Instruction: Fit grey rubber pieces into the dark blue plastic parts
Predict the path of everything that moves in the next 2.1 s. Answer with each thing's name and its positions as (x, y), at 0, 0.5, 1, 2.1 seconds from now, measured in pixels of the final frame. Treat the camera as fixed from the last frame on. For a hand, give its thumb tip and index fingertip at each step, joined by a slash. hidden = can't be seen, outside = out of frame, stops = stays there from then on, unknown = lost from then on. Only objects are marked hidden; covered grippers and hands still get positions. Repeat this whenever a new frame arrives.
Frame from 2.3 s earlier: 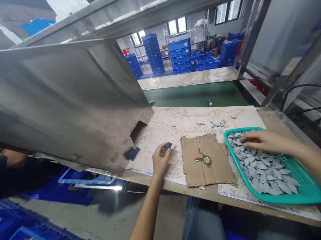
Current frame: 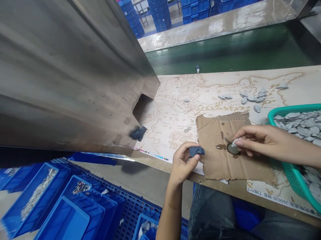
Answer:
grey rubber piece: (236, 143) (238, 143) (238, 150) (234, 149)
right hand: (232, 142)/(231, 146) (238, 144)/(231, 143) (240, 151)/(222, 145) (239, 146)/(232, 150)

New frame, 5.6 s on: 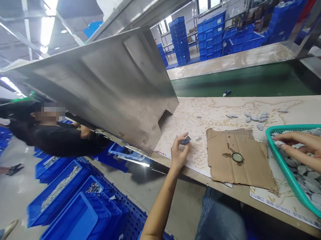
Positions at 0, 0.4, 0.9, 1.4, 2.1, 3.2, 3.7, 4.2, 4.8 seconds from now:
dark blue plastic part: (186, 141) (209, 148) (213, 147) (215, 147) (212, 145) hidden (262, 96) stops
grey rubber piece: (279, 143) (242, 147) (232, 145) (225, 144) (213, 140) hidden (267, 98) stops
dark blue plastic part: hidden (182, 141) (182, 141) (182, 141) (182, 141) (183, 142) (184, 140) (185, 141) (205, 149)
grey rubber piece: hidden hidden hidden hidden hidden hidden hidden (303, 151) (283, 157)
left hand: (189, 142)/(186, 140) (214, 152)/(207, 153) (224, 162)/(217, 159) (220, 159)/(224, 151) (220, 157)/(223, 152) (183, 144)/(184, 135) (184, 143)/(185, 138) (184, 143)/(185, 138) (205, 151)/(204, 147)
right hand: (273, 145)/(264, 141) (250, 155)/(247, 157) unknown

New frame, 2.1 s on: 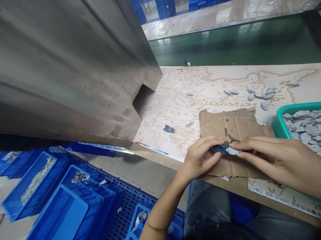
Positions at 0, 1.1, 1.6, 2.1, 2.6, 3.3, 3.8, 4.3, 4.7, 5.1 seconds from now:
dark blue plastic part: (221, 149) hidden outside stops
grey rubber piece: (233, 151) hidden outside stops
dark blue plastic part: (169, 129) (171, 128) (172, 127) (174, 127) (201, 141) (196, 138) (203, 142) (206, 145) stops
grey rubber piece: hidden hidden hidden (317, 134) outside (274, 153) (250, 151) (241, 143) (237, 145) (234, 144)
left hand: (221, 151)/(226, 144) (171, 131)/(173, 119) (172, 130)/(174, 124) (173, 130)/(173, 123) (201, 142)/(200, 136) (198, 141)/(200, 134) (204, 145)/(204, 140) (208, 148)/(208, 144) (209, 149)/(206, 146) (213, 154)/(205, 147)

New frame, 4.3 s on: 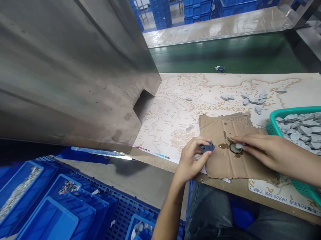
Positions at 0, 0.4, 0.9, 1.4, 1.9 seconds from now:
dark blue plastic part: (208, 147) (207, 149) (207, 148) (200, 155) (198, 156)
grey rubber piece: (239, 145) (235, 147) (234, 146) (217, 154) (209, 157)
left hand: (209, 150)/(209, 147) (211, 151)/(207, 149) (215, 156)/(206, 150) (208, 161)/(192, 150) (210, 164)/(194, 154)
right hand: (243, 143)/(226, 140) (241, 145)/(231, 149) (240, 145)/(232, 146) (224, 153)/(214, 155) (220, 152)/(211, 159)

